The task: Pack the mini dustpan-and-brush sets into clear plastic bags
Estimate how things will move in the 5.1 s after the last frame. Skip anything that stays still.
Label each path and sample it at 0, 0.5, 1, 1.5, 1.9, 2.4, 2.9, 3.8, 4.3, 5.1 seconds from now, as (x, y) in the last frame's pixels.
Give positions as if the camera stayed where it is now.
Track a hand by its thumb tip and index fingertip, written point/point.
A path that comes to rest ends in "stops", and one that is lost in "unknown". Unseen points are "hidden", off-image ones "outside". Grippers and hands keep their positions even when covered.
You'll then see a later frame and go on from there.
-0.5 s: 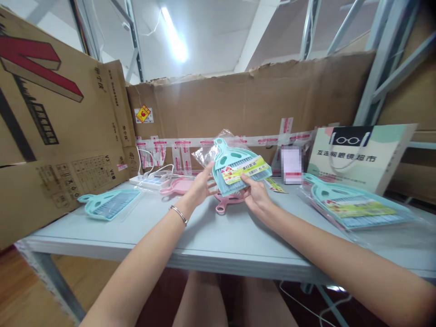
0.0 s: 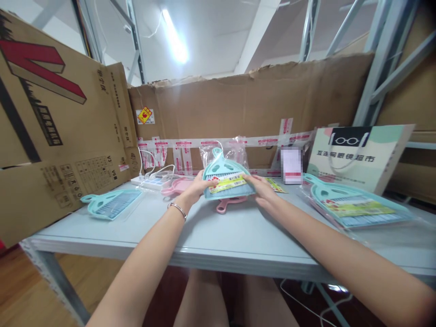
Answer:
teal dustpan and brush set: (226, 178) (225, 185) (223, 176) (225, 173) (227, 171) (229, 174) (235, 180) (226, 165) (225, 171) (228, 167)
yellow-green label card: (228, 183) (225, 187) (223, 173) (224, 174) (229, 171) (229, 174) (228, 171) (228, 166) (226, 170) (227, 165)
clear plastic bag: (225, 158) (225, 178) (223, 171) (226, 169) (227, 172) (229, 177) (232, 182) (229, 163) stops
left hand: (220, 183)/(213, 171) (210, 181)/(211, 180) (207, 178)/(207, 177) (207, 181)/(207, 178) (209, 173)/(208, 166) (208, 185)/(215, 172) (218, 181)/(220, 177) (206, 165)/(212, 172) (220, 182)/(207, 162) (223, 178)/(218, 167)

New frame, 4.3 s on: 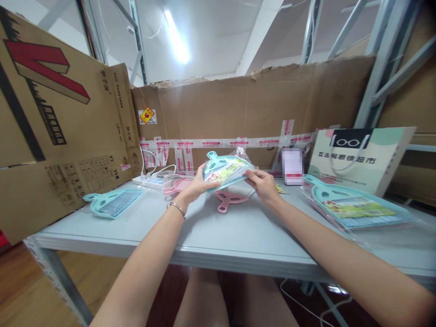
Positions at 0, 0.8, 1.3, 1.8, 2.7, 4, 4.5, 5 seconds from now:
teal dustpan and brush set: (227, 171) (230, 168) (228, 167) (229, 167) (336, 197) stops
yellow-green label card: (228, 170) (229, 165) (229, 166) (229, 167) (333, 190) (327, 190) stops
clear plastic bag: (230, 166) (233, 166) (231, 166) (231, 166) (338, 196) stops
pink dustpan: (179, 188) (179, 188) (179, 188) (179, 188) (185, 186) (242, 158) (206, 168) (207, 171)
left hand: (222, 182)/(208, 163) (224, 178)/(219, 167) (215, 177)/(207, 161) (214, 180)/(204, 162) (200, 191)/(199, 191) (210, 163)/(201, 159) (189, 160)/(190, 162) (191, 163)/(195, 160)
right hand: (246, 171)/(245, 173) (249, 168)/(252, 169) (248, 176)/(250, 168) (248, 177)/(251, 169) (361, 190)/(365, 193) (246, 170)/(248, 166) (227, 203)/(216, 197) (234, 197)/(228, 200)

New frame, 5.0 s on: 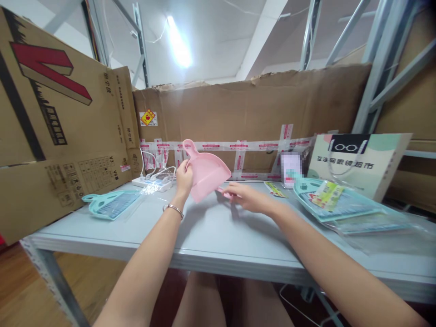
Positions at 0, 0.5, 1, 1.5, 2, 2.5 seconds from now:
pink dustpan: (206, 174) (215, 179) (223, 191) (227, 195) stops
pink brush: (228, 193) (237, 201) (227, 188) (227, 192) stops
left hand: (191, 165)/(195, 162) (204, 168)/(210, 157) (224, 177)/(226, 170) (221, 178)/(224, 175) (222, 178)/(224, 178) (222, 176)/(225, 180)
right hand: (234, 200)/(227, 203) (236, 168)/(243, 167) (228, 155)/(232, 152) (226, 169)/(224, 168) (224, 167)/(223, 169) (225, 172)/(223, 173)

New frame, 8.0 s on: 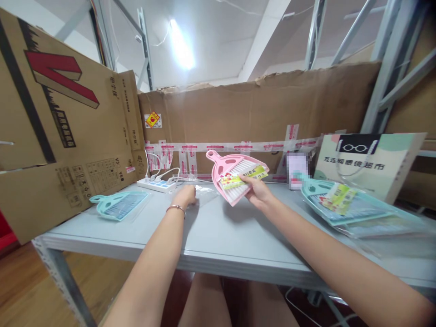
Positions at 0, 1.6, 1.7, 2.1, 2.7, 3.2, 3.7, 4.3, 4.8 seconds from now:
pink dustpan: (235, 175) (239, 174) (240, 174) (237, 175) (225, 182) (228, 181) (231, 180) (234, 175) (231, 158)
pink brush: (232, 172) (237, 171) (237, 171) (234, 173) (225, 179) (227, 179) (230, 178) (233, 173) (230, 156)
yellow-green label card: (244, 177) (246, 181) (246, 181) (242, 182) (228, 181) (231, 182) (237, 182) (236, 178) (233, 165)
clear plastic bag: (199, 192) (230, 158) (229, 161) (235, 167) (225, 180) (229, 183) (241, 188) (234, 182) (232, 163)
left hand: (196, 202)/(196, 200) (214, 166)/(204, 162) (225, 172)/(222, 173) (231, 187)/(225, 175) (214, 181)/(214, 181) (220, 183)/(216, 184) (235, 201)/(238, 197) (210, 194)/(212, 173) (216, 173)/(216, 176)
right hand: (239, 177)/(241, 171) (241, 179)/(245, 175) (240, 179)/(244, 175) (247, 176)/(245, 175) (240, 186)/(238, 182) (242, 185)/(241, 183) (243, 185)/(242, 180) (249, 183)/(248, 179) (246, 176)/(247, 172)

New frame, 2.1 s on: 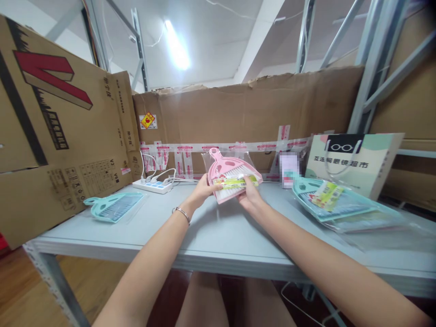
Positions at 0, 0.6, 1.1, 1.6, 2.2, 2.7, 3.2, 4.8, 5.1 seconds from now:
pink dustpan: (231, 175) (220, 182) (222, 181) (226, 180) (228, 175) (225, 159) (223, 167) (208, 176) (218, 175)
pink brush: (228, 173) (219, 180) (221, 179) (224, 177) (227, 173) (224, 156) (223, 165) (206, 174) (216, 173)
yellow-green label card: (235, 182) (221, 180) (224, 181) (230, 182) (229, 178) (226, 165) (223, 179) (248, 207) (248, 207)
clear plastic bag: (228, 167) (218, 180) (222, 183) (234, 188) (227, 181) (224, 163) (224, 169) (213, 177) (220, 177)
left hand: (225, 187)/(219, 175) (209, 181)/(208, 181) (214, 183)/(211, 185) (229, 200)/(232, 196) (205, 194)/(207, 174) (210, 173)/(210, 176) (209, 183)/(203, 169) (198, 171)/(196, 170) (202, 169)/(206, 171)
right hand: (241, 175)/(239, 175) (234, 186)/(232, 182) (236, 185)/(235, 182) (237, 184)/(236, 180) (243, 183)/(242, 179) (239, 175)/(240, 172) (240, 184)/(246, 179) (244, 181)/(248, 178) (227, 182)/(230, 180)

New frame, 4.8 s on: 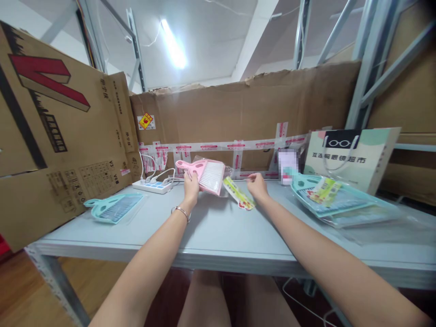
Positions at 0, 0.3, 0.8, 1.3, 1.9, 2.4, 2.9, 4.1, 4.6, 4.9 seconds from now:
teal dustpan and brush set: (328, 195) (328, 195) (328, 195) (328, 195) (328, 195) (328, 195) hidden (218, 175) (220, 181) (222, 187)
yellow-green label card: (324, 190) (324, 190) (324, 190) (324, 190) (324, 190) (324, 190) hidden (218, 173) (225, 179) (228, 185)
clear plastic bag: (331, 195) (331, 195) (331, 195) (331, 195) (331, 195) (331, 195) hidden (224, 172) (220, 174) (204, 180)
pink dustpan: (206, 175) (217, 174) (229, 173) (214, 179) (195, 178) (190, 190) stops
pink brush: (204, 174) (215, 172) (227, 172) (215, 176) (222, 172) (215, 195) (219, 201) stops
clear plastic bag: (212, 176) (219, 176) (158, 177) (150, 188) stops
left hand: (197, 171)/(195, 170) (200, 168)/(204, 170) (164, 174)/(132, 171) (202, 167)/(203, 161) (185, 163)/(182, 160) (189, 195)/(187, 193) (189, 187)/(197, 187) (200, 171)/(201, 178) (192, 170)/(190, 175) (194, 179)/(192, 181)
right hand: (243, 179)/(246, 177) (226, 181)/(229, 179) (237, 181)/(241, 177) (235, 169)/(235, 164) (218, 172)/(216, 170) (227, 196)/(219, 198) unknown

